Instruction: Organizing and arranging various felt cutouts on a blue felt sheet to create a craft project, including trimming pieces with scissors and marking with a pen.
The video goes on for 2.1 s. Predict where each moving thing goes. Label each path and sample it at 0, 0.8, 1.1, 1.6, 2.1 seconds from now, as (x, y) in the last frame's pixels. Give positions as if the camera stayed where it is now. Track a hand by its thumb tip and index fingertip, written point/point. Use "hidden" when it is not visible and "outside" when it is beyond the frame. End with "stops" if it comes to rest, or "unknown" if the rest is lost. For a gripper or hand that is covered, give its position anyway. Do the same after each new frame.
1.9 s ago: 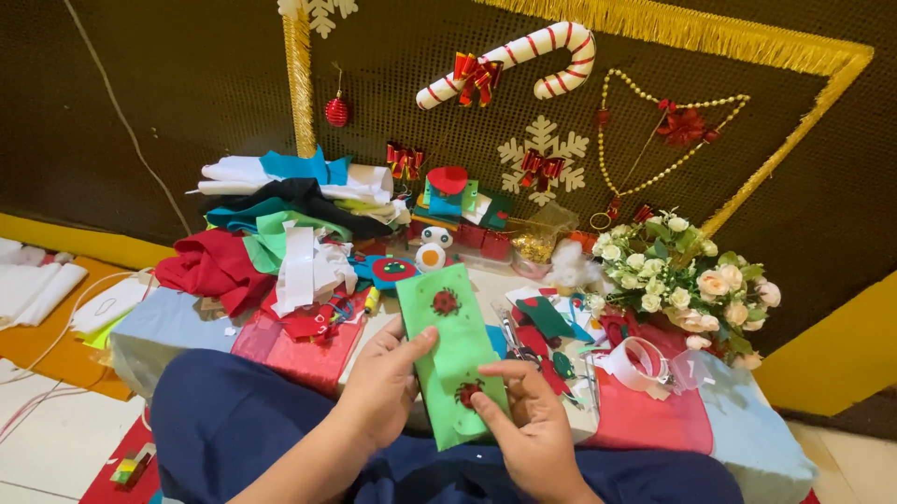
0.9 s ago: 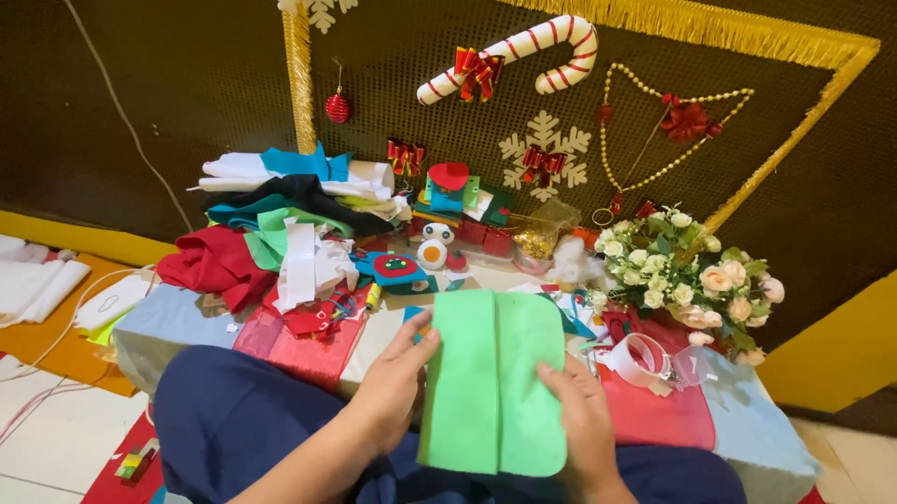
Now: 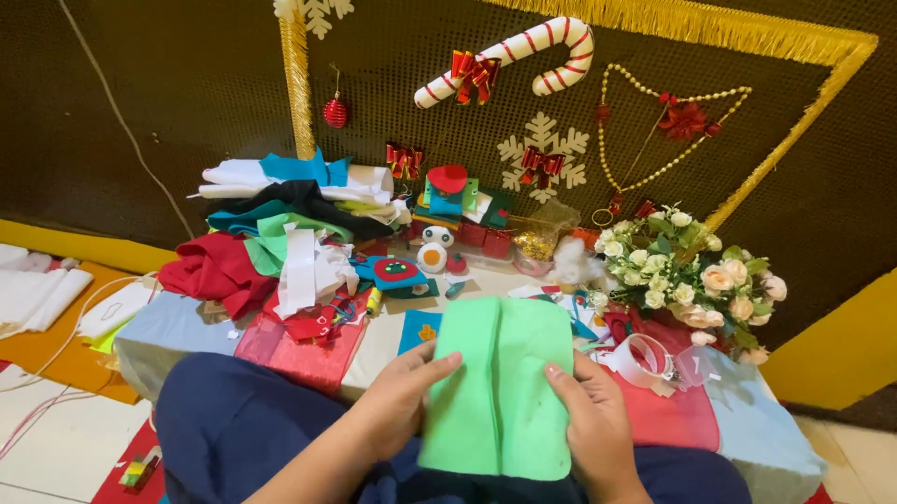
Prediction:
green felt ladybug pouch: (496, 386) (458, 365) (460, 367) (460, 368) (460, 379)
left hand: (458, 357)/(455, 342) (448, 357)/(459, 330) (452, 360)/(464, 334) (448, 354)/(457, 339) (438, 383)/(452, 344)
right hand: (548, 367)/(527, 357) (483, 403)/(493, 327) (473, 402)/(488, 337) (510, 384)/(500, 346) (474, 437)/(479, 346)

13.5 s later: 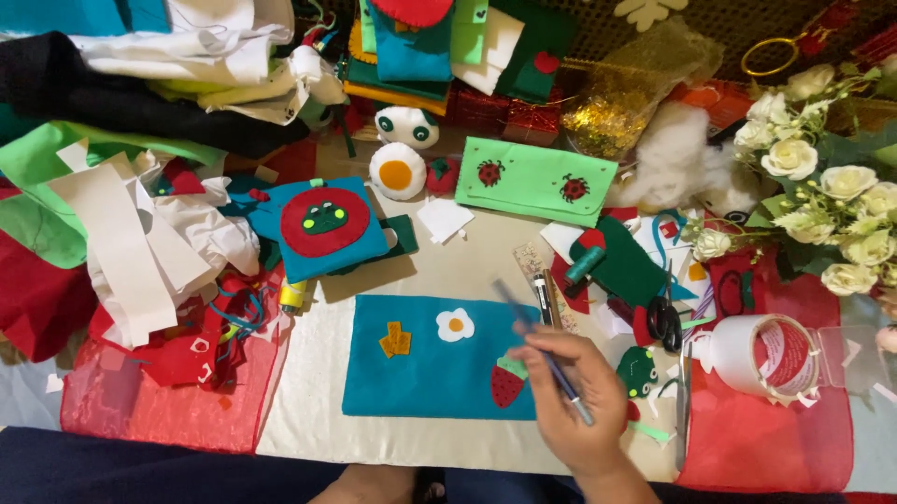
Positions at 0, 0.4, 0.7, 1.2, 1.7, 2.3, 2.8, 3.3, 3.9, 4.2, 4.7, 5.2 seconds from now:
blue pencil: (549, 358) (533, 318) stops
brown pen: (554, 301) (554, 301) (554, 301) (554, 301) (554, 306) (507, 411) (525, 366) (492, 385) stops
small metallic pen cap: hidden hidden hidden hidden hidden (429, 418) (447, 423) (440, 406) stops
right hand: (521, 358)/(522, 344) (658, 343)/(637, 294) (724, 333)/(742, 351) (552, 333)/(564, 326) (549, 326)/(560, 298) (449, 407)/(457, 401) (479, 354)/(479, 352) (458, 357)/(461, 347) stops

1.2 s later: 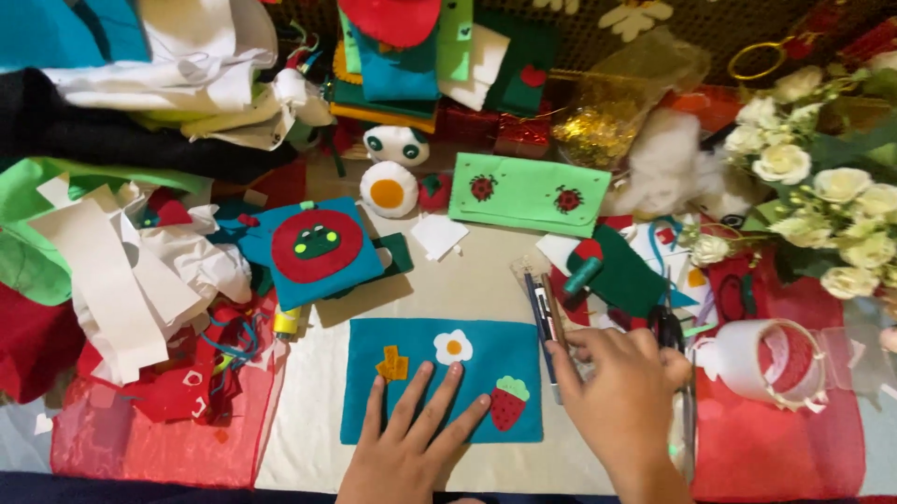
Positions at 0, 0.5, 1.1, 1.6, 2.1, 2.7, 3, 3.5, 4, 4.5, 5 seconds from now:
brown pen: (555, 311) (554, 318) (511, 432) (527, 383) (495, 404) stops
small metallic pen cap: hidden hidden (431, 444) (451, 447) (442, 430) stops
left hand: (493, 494)/(487, 393) (489, 483)/(480, 398) (440, 448)/(433, 426) (450, 445)/(432, 450) (441, 428)/(425, 440) stops
right hand: (554, 348)/(565, 340) (550, 340)/(560, 311) (452, 432)/(459, 425) (480, 375)/(480, 373) (458, 378)/(461, 368) (455, 376)/(460, 365) (456, 378)/(460, 366) (458, 378)/(463, 366) stops

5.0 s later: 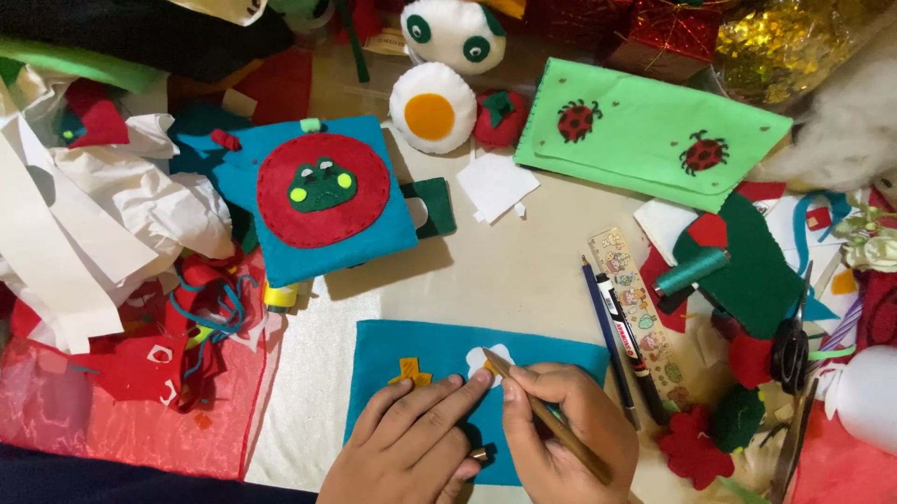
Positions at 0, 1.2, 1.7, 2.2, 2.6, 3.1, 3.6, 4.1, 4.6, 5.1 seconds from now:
brown pen: (547, 416) (552, 419) (551, 419) (552, 419) (547, 418) (544, 416) (539, 417) (583, 406) (560, 417) (557, 417)
right hand: (510, 384)/(518, 371) (514, 387)/(524, 376) (512, 385)/(523, 373) (513, 387)/(522, 374) (511, 388)/(519, 373) (508, 383)/(512, 375) (505, 384)/(506, 376) (547, 377)/(550, 376) (523, 396)/(535, 376) (522, 378)/(527, 376)

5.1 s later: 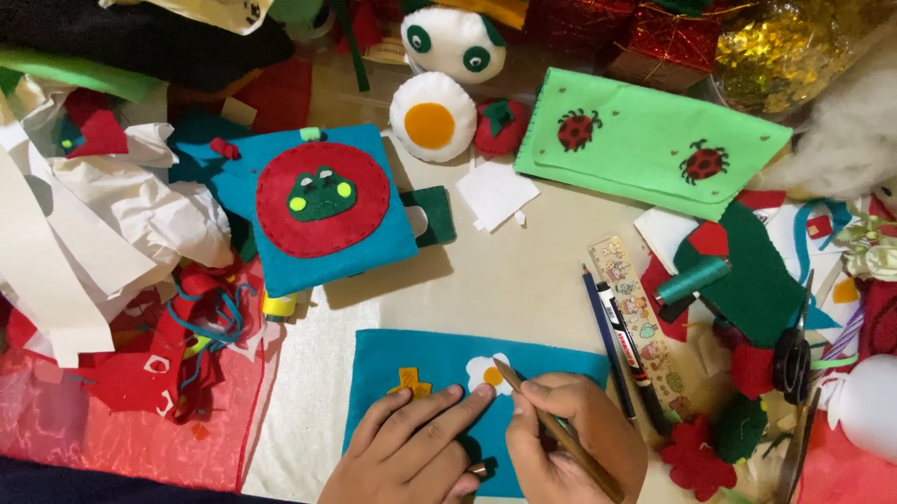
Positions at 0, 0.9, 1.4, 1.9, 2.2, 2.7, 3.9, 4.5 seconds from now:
brown pen: (558, 430) (571, 432) (543, 452) (541, 452) (543, 457) (546, 459) stops
left hand: (483, 474)/(454, 469) (484, 478)/(456, 471) (465, 467)/(455, 462) stops
right hand: (522, 390)/(528, 387) (537, 396)/(540, 391) (502, 417)/(507, 415) (499, 419)/(506, 420) (503, 418)/(508, 421) (508, 419)/(515, 423) (512, 423)/(517, 427) (518, 424)/(524, 422)

